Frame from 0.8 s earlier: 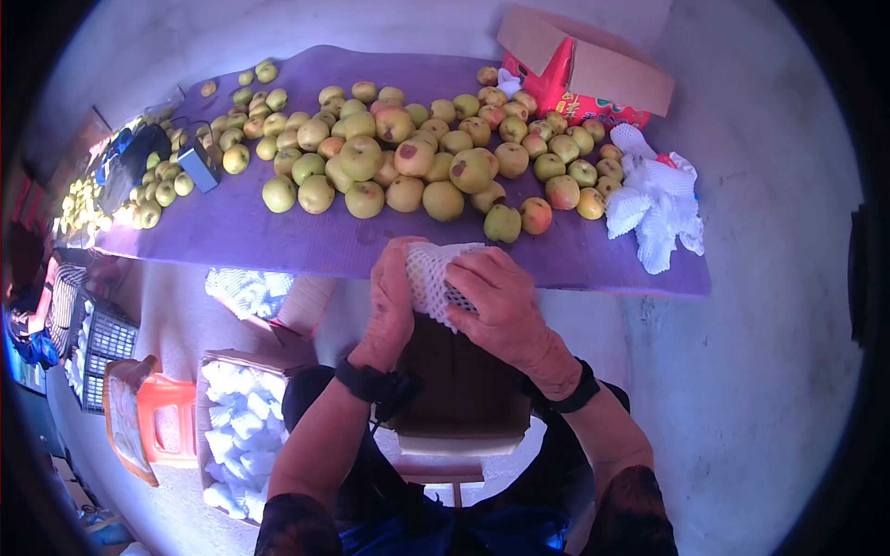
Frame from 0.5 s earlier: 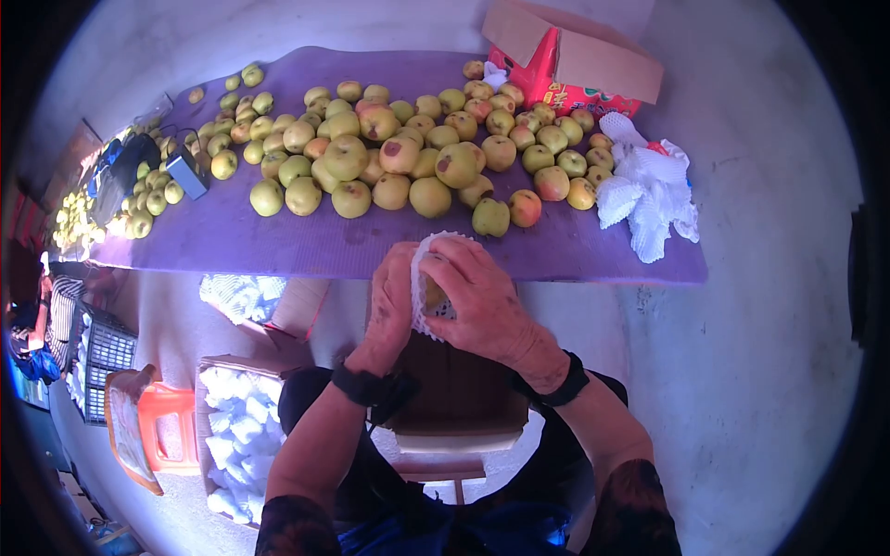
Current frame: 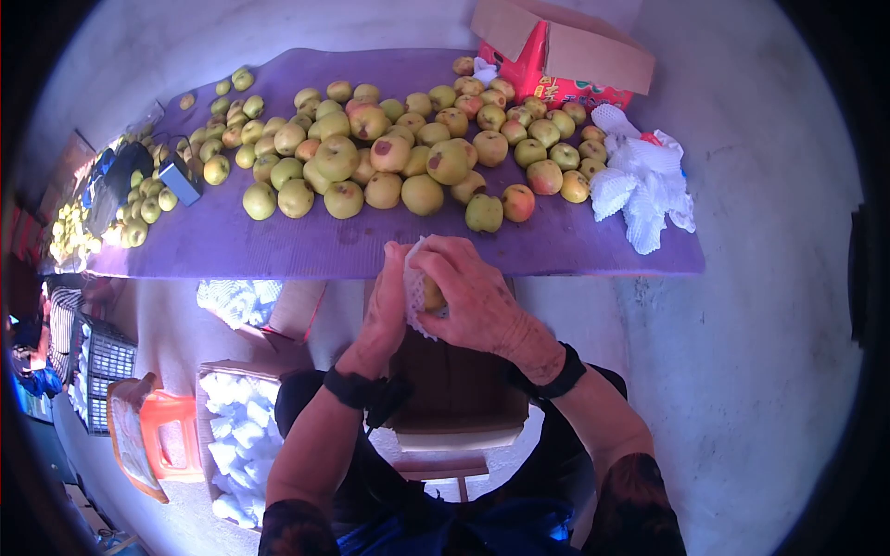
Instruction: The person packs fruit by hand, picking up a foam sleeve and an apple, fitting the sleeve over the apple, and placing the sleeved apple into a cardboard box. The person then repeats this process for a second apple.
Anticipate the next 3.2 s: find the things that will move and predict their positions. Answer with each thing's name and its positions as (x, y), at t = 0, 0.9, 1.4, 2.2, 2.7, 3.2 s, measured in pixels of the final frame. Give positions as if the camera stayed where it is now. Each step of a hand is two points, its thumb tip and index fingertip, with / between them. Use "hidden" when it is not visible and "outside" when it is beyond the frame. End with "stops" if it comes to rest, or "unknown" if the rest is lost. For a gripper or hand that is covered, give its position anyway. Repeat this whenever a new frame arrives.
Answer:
yellow-green apple with a brown spot: (428, 289) (395, 261) (405, 260) (424, 282) (429, 330) (442, 350)
white foam net sleeve: (421, 289) (400, 269) (408, 266) (423, 284) (429, 333) (444, 350)
left hand: (386, 243)/(432, 245) (348, 239)/(395, 226) (353, 246)/(403, 232) (391, 251)/(418, 247) (384, 261)/(387, 260) (379, 280)/(381, 270)
right hand: (422, 312)/(418, 260) (417, 310)/(440, 230) (402, 317)/(425, 223) (439, 292)/(431, 244) (435, 344)/(419, 306) (437, 355)/(445, 339)

